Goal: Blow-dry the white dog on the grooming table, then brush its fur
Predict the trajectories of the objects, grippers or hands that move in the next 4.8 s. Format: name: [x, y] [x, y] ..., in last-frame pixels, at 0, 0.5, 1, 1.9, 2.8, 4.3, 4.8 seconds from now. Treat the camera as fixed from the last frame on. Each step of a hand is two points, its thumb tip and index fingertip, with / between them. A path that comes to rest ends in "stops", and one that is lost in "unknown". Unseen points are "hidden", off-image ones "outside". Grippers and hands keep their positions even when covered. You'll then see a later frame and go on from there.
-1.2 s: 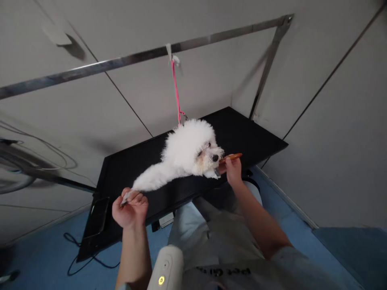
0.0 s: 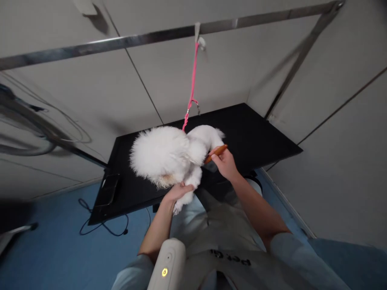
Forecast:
wooden-handled slicker brush: [213, 155] [198, 164] [195, 188] [191, 190] [188, 197] [213, 194] [209, 202]
fluffy white dog: [178, 157] [171, 158] [166, 161] [165, 159] hidden [189, 153] [202, 158]
left hand: [195, 186]/[194, 181] [188, 194]/[186, 192] [182, 202]/[183, 200] [198, 213]/[194, 208] unknown
right hand: [208, 159]/[210, 157] [197, 162]/[198, 160] [198, 176]/[199, 174] [193, 187]/[196, 184] [189, 198]/[193, 197] [215, 192]/[216, 189] [209, 200]/[212, 201]

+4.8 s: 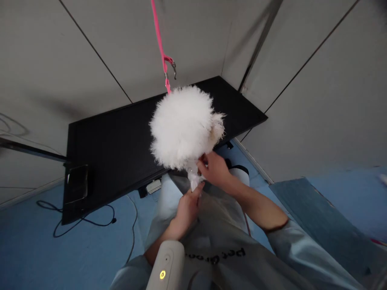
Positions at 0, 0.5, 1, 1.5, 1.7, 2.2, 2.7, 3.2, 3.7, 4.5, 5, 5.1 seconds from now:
wooden-handled slicker brush: [199, 165] [193, 170] [197, 178] [212, 165] [212, 162] [204, 172] [195, 183] [203, 164] [207, 156] [199, 176] [202, 176] [205, 171]
fluffy white dog: [185, 130] [190, 132] [190, 131] [185, 128] [183, 127] [178, 125] [178, 130] [178, 132] [177, 136] [186, 128] stops
left hand: [197, 197]/[203, 187] [200, 197]/[206, 187] [199, 200]/[208, 193] [199, 203]/[207, 201] [198, 202]/[203, 199] [191, 195]/[191, 182] [168, 207]/[163, 222] [169, 210]/[164, 224] [174, 208]/[169, 222] [196, 195]/[194, 202] [200, 197]/[199, 193] [200, 199]/[199, 191]
right hand: [198, 164]/[201, 164] [193, 168]/[195, 166] [201, 170]/[204, 167] [209, 165]/[212, 163] [212, 161]/[216, 159] [209, 166]/[210, 163] [204, 170]/[204, 168] [205, 167]/[206, 165] [205, 160]/[206, 156] [204, 167]/[206, 166] [208, 164]/[211, 163] [207, 163]/[211, 163]

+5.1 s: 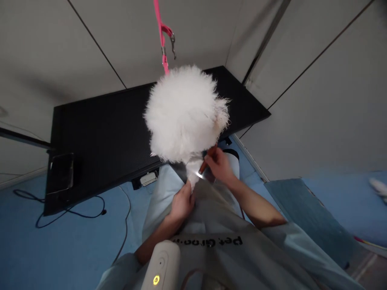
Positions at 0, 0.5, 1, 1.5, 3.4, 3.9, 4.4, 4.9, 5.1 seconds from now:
wooden-handled slicker brush: [202, 166] [196, 167] [201, 164] [214, 162] [172, 168] [167, 167] [181, 155] [174, 163] [184, 145]
fluffy white dog: [184, 117] [186, 123] [185, 123] [180, 118] hidden [143, 118] [137, 121] stops
left hand: [194, 195]/[194, 186] [195, 198]/[195, 189] [198, 192]/[198, 190] [194, 193]/[193, 194] unknown
right hand: [205, 158]/[209, 158] [202, 162]/[206, 160] [204, 162]/[206, 159] [215, 159]/[217, 156] [186, 162]/[185, 159] [177, 165]/[178, 160] [187, 155]/[188, 152] [178, 159]/[179, 157] [180, 150]/[181, 149]

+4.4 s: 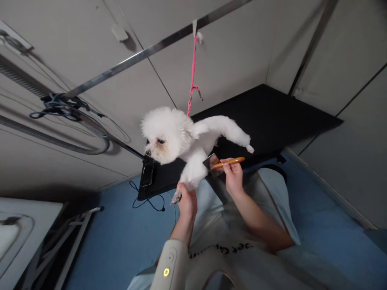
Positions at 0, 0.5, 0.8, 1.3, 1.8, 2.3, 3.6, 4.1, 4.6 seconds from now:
wooden-handled slicker brush: [220, 164] [214, 170] [222, 156] [205, 155] [207, 151] [210, 151] [207, 177] [210, 149] [206, 170]
left hand: [181, 183]/[183, 176] [176, 185]/[182, 178] [165, 188]/[175, 179] [159, 191]/[166, 179] unknown
right hand: [224, 164]/[226, 163] [217, 166]/[218, 166] [218, 160]/[219, 160] [212, 150]/[214, 151] [208, 144]/[209, 144] [208, 157]/[210, 159] [207, 174]/[208, 173] [206, 155]/[208, 154] [208, 163]/[209, 164]

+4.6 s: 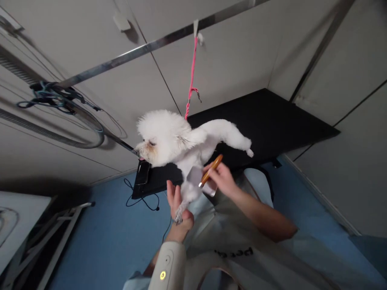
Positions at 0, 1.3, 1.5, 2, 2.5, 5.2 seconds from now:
wooden-handled slicker brush: [206, 175] [208, 184] [208, 174] [190, 175] [196, 179] [193, 212]
fluffy white dog: [189, 145] [202, 140] [197, 140] [187, 144] [181, 146] hidden
left hand: [186, 212]/[179, 187] [215, 145]/[208, 153] [192, 135]/[192, 149] [111, 160]/[133, 171] [90, 166]/[116, 178] unknown
right hand: [210, 168]/[209, 168] [205, 187]/[209, 189] [201, 183]/[206, 184] [198, 178]/[193, 174] [196, 184]/[192, 182] [188, 207]/[188, 210]

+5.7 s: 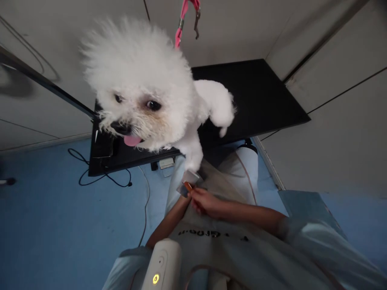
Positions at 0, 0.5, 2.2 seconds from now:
wooden-handled slicker brush: [189, 185] [200, 173] [229, 108]
right hand: [187, 187]/[189, 192] [205, 176]/[205, 175] [232, 101]/[228, 109]

